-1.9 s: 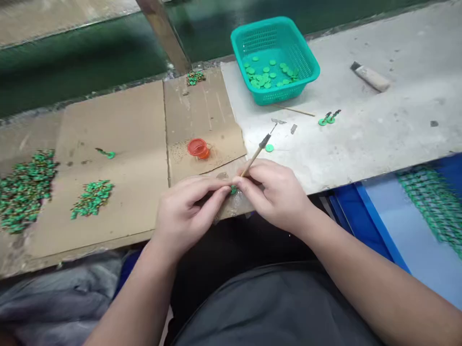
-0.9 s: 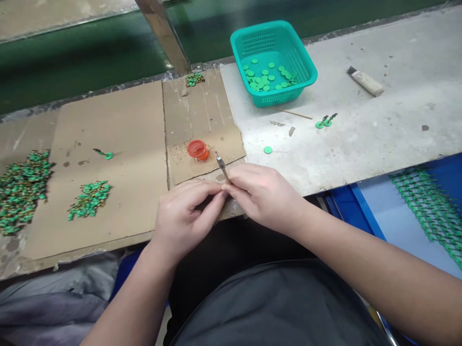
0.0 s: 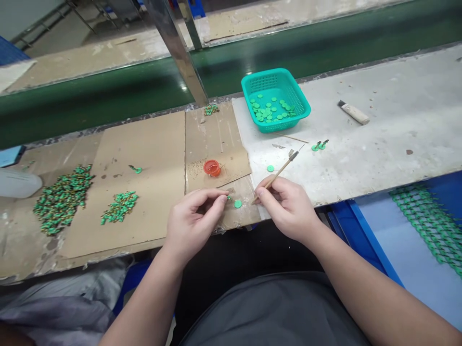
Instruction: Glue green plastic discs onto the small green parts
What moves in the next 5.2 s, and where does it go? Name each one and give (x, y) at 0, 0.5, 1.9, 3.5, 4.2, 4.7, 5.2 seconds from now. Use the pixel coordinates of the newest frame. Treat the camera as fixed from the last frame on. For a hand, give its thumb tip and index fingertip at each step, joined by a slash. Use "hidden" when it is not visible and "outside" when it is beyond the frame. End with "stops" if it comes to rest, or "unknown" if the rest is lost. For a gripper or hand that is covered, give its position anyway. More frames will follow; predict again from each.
wooden glue applicator stick with metal tip: (279, 173) (256, 196) (271, 190) hidden hidden (249, 206) (214, 241)
small green and gold part: (229, 198) (170, 237) hidden hidden hidden hidden hidden
small green part with disc attached: (136, 170) (136, 170) (136, 170) (161, 223) (138, 249) (151, 235) (174, 244)
left hand: (226, 198)/(226, 198) (141, 233)/(183, 221) (121, 145)/(117, 143) (149, 218)/(130, 235) (110, 252)/(135, 251) (106, 237)/(136, 230) (134, 248)/(154, 242)
right hand: (258, 189)/(257, 198) (245, 202)/(246, 212) (256, 195)/(252, 205) unknown

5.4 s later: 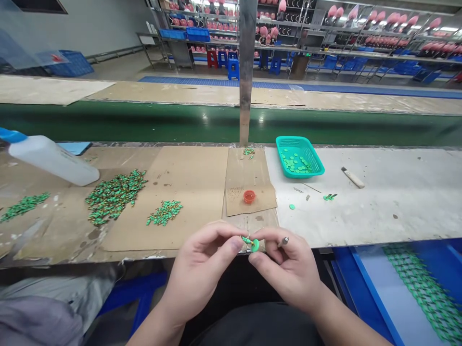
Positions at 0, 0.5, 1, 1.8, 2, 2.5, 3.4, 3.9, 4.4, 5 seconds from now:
wooden glue applicator stick with metal tip: (283, 243) (278, 249) (282, 245) (387, 261) (388, 260) (339, 264) (311, 293) (255, 297) (210, 300) (220, 290)
small knife with pale handle: (353, 177) (353, 177) (353, 177) (353, 177) (353, 177) (353, 177) (353, 177) (345, 171) (337, 181) (262, 251)
small green part with disc attached: (252, 244) (254, 251) (260, 250) (324, 191) (328, 192) (321, 195) (321, 195) (321, 195) hidden hidden
left hand: (248, 235)/(246, 239) (250, 234)/(245, 250) (251, 235)/(253, 250) (328, 187)/(319, 186) (332, 188)/(321, 187) (360, 267)/(341, 268) (293, 262)/(292, 276) unknown
right hand: (251, 252)/(248, 244) (252, 258)/(248, 255) (257, 258)/(252, 251) (372, 249)/(350, 255) (375, 249)/(353, 253) (350, 273)/(330, 295) (300, 308)/(297, 265) (376, 170)/(382, 159) (317, 194)/(316, 192) (243, 248)/(243, 255)

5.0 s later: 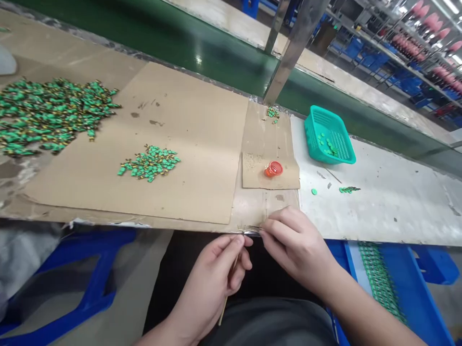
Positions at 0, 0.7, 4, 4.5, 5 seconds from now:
wooden glue applicator stick with metal tip: (231, 279) (228, 280) hidden hidden (376, 221)
small knife with pale handle: (261, 231) (259, 233) hidden (382, 184) (382, 184)
left hand: (251, 233)/(250, 244) (250, 232)/(248, 249) (90, 100)/(73, 94) unknown

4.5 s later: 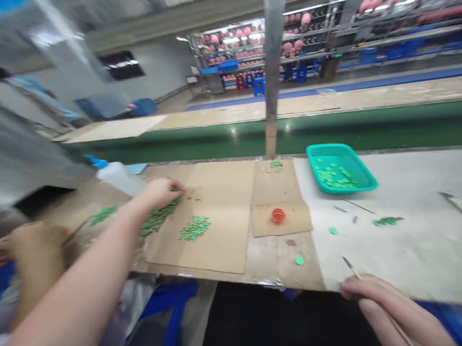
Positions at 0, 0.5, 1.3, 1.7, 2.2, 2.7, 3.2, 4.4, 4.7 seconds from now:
wooden glue applicator stick with metal tip: hidden (397, 269) (354, 218) (339, 197) (299, 191) (298, 191) (352, 243) (349, 237) (318, 189)

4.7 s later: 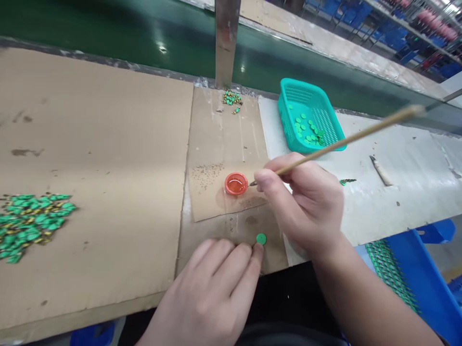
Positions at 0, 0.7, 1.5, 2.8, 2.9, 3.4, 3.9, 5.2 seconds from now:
wooden glue applicator stick with metal tip: (328, 149) (282, 150) (275, 157) (345, 252) (345, 252) (369, 243) (334, 258) (350, 221)
left hand: (249, 268)/(260, 252) (246, 263)/(258, 251) (247, 265)/(260, 251) (252, 272)/(260, 255) (252, 274)/(259, 256) (248, 266)/(261, 250) (241, 256)/(246, 246) (262, 235)/(269, 241)
right hand: (255, 175)/(259, 191) (239, 169)/(250, 195) (236, 173)/(245, 194) (280, 242)/(278, 254) (279, 242)/(277, 254) (298, 233)/(298, 240) (299, 235)/(292, 237) (328, 231)/(358, 234)

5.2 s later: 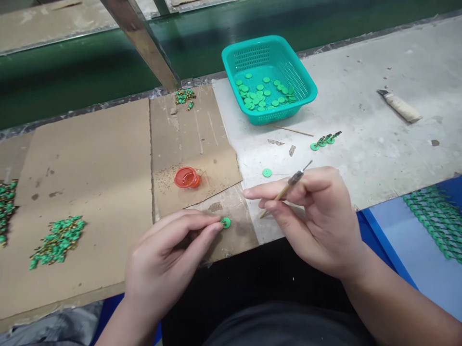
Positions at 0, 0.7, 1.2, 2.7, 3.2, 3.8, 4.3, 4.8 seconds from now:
wooden glue applicator stick with metal tip: (284, 193) (250, 178) (237, 186) (222, 197) (249, 179) (223, 186) (218, 179) (229, 189)
right hand: (265, 209)/(284, 207) (236, 220)/(241, 234) (230, 224)/(232, 237) (228, 224)/(227, 238) (234, 212)/(241, 229) (227, 217)/(232, 237) (226, 213)/(232, 230) (229, 217)/(236, 237)

